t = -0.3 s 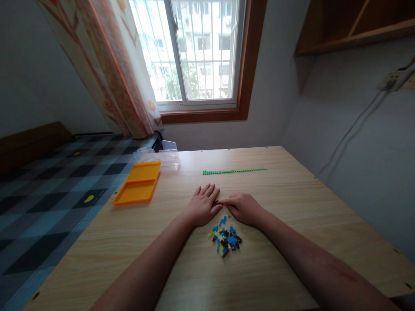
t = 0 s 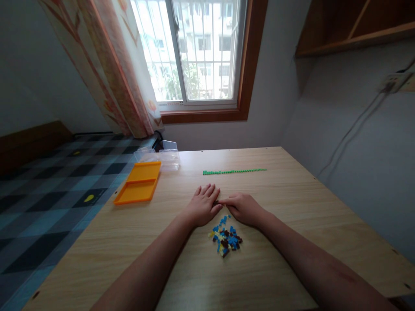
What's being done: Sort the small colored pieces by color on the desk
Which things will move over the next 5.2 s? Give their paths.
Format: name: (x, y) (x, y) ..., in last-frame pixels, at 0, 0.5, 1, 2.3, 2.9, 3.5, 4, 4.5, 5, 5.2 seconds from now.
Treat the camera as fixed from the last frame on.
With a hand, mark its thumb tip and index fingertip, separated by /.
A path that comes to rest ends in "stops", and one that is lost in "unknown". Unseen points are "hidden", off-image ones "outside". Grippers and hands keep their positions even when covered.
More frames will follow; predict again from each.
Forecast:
left hand: (221, 206)/(220, 191) (220, 205)/(220, 190) (214, 221)/(200, 223) (205, 221)/(194, 223) (218, 224)/(207, 226) (224, 229)/(214, 226) (221, 231)/(211, 227) (224, 228)/(213, 226) (225, 232)/(213, 228) (227, 230)/(216, 227)
right hand: (227, 206)/(217, 204) (233, 210)/(230, 211) (231, 223)/(246, 224) (233, 230)/(227, 233) (236, 228)/(227, 232) (241, 226)/(233, 232) (241, 229)/(231, 234) (241, 230)/(229, 235) (241, 228)/(229, 233) (240, 227)/(229, 231)

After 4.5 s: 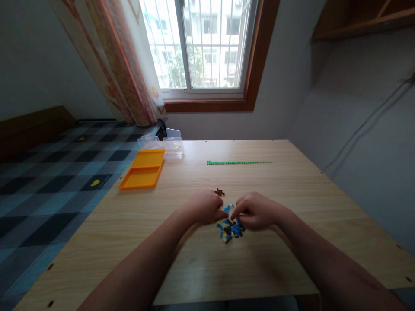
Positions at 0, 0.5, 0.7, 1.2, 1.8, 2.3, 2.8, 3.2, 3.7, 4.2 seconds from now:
few small brown bricks: hidden hidden hidden hidden (231, 218) (234, 212) (232, 201) (230, 193) stops
left hand: (226, 216)/(215, 214) (227, 219)/(216, 215) (229, 218)/(218, 215) (226, 214)/(215, 212) (220, 210)/(211, 211) (219, 206)/(211, 209) (216, 202)/(209, 205) (215, 199)/(208, 203) stops
right hand: (243, 218)/(231, 223) (243, 216)/(232, 220) (242, 216)/(231, 219) (237, 216)/(232, 218) (233, 220)/(229, 222) (237, 209)/(234, 211) (239, 207)/(237, 209) (238, 188)/(234, 188) (234, 194)/(231, 194) (234, 198)/(228, 188)

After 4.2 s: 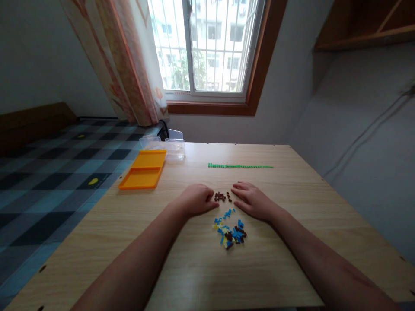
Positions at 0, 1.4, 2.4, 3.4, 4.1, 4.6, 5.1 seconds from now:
left hand: (217, 205)/(208, 205) (216, 198)/(219, 195) (226, 220)/(212, 218) (229, 226)/(233, 228) (228, 221)/(242, 221) (221, 198)/(226, 198) (216, 191)/(220, 191)
right hand: (235, 202)/(229, 192) (229, 200)/(225, 197) (234, 218)/(228, 187) (242, 225)/(231, 190) (246, 217)/(237, 186) (241, 213)/(237, 184) (234, 204)/(236, 177)

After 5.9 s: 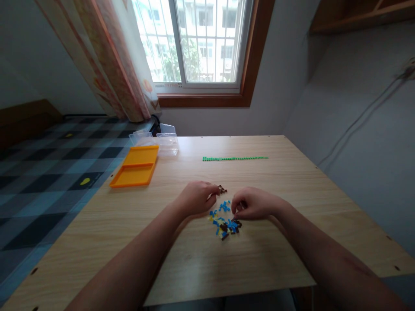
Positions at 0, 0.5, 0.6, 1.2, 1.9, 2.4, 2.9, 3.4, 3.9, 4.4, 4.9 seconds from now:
bunch of small brown bricks: hidden hidden hidden hidden hidden (236, 221) (236, 221) (235, 220) (235, 219) (234, 218) (229, 202)
left hand: (213, 196)/(219, 196) (214, 195)/(220, 194) (214, 195)/(219, 195) (214, 194)/(217, 195) (233, 223)/(237, 223) (226, 212)/(230, 214) (225, 205)/(227, 206) (211, 180)/(210, 184) stops
right hand: (238, 218)/(235, 217) (237, 220)/(232, 217) (239, 226)/(230, 219) (239, 221)/(235, 220) (242, 205)/(244, 205) (242, 209)/(242, 209) (241, 213)/(232, 210) (237, 228)/(227, 219) (238, 222)/(232, 219) (235, 223)/(235, 221) (239, 204)/(241, 207)

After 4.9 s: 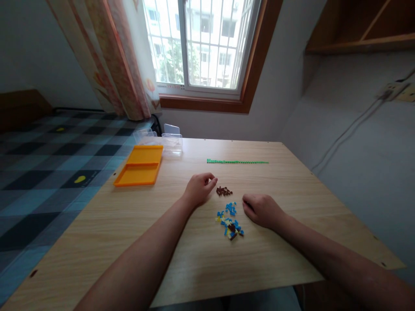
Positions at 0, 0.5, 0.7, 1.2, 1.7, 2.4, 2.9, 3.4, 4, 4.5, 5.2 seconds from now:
bunch of small brown bricks: (236, 202) (231, 189) (232, 190) (231, 190) (232, 190) hidden hidden hidden hidden hidden hidden
long brown brick: hidden hidden hidden hidden hidden (233, 229) (234, 231) (243, 190) (239, 188) stops
left hand: (216, 180)/(215, 184) (215, 178)/(214, 183) (215, 178)/(214, 183) (215, 178)/(214, 183) (215, 177)/(214, 182) (215, 177)/(214, 182) (215, 177)/(214, 182) (220, 185)/(217, 189) (227, 212)/(229, 214) (229, 225)/(233, 227) (227, 223)/(229, 228)
right hand: (245, 204)/(247, 208) (232, 182)/(231, 185) (249, 177)/(243, 175) (232, 170)/(225, 166) (246, 210)/(242, 206) (235, 237)/(234, 232) (238, 235)/(236, 232) (244, 190)/(243, 191) (249, 189)/(244, 189) (241, 221)/(237, 225) (236, 223)/(233, 225)

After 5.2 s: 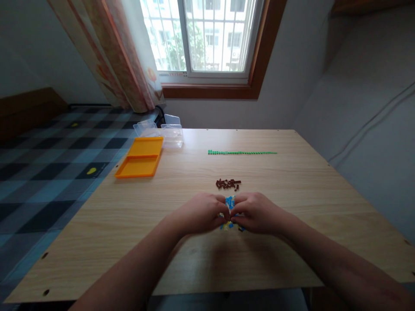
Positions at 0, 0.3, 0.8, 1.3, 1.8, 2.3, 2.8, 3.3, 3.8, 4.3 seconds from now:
tiny brown brick: hidden hidden hidden hidden hidden hidden (239, 221) (243, 199) (241, 195) (241, 195)
left hand: (223, 218)/(225, 223) (218, 201)/(220, 203) (219, 186)/(221, 187) (226, 218)/(230, 221) (224, 220)/(231, 227) (223, 220)/(224, 227) (223, 220)/(224, 226) (226, 216)/(227, 219) (220, 188)/(222, 189) (229, 223)/(234, 229)
right hand: (233, 219)/(231, 221) (234, 218)/(232, 221) (244, 190)/(240, 192) (246, 226)/(240, 229) (248, 224)/(239, 229) (249, 222)/(240, 227) (247, 223)/(239, 229) (248, 200)/(242, 202) (244, 223)/(238, 222) (246, 230)/(247, 237)

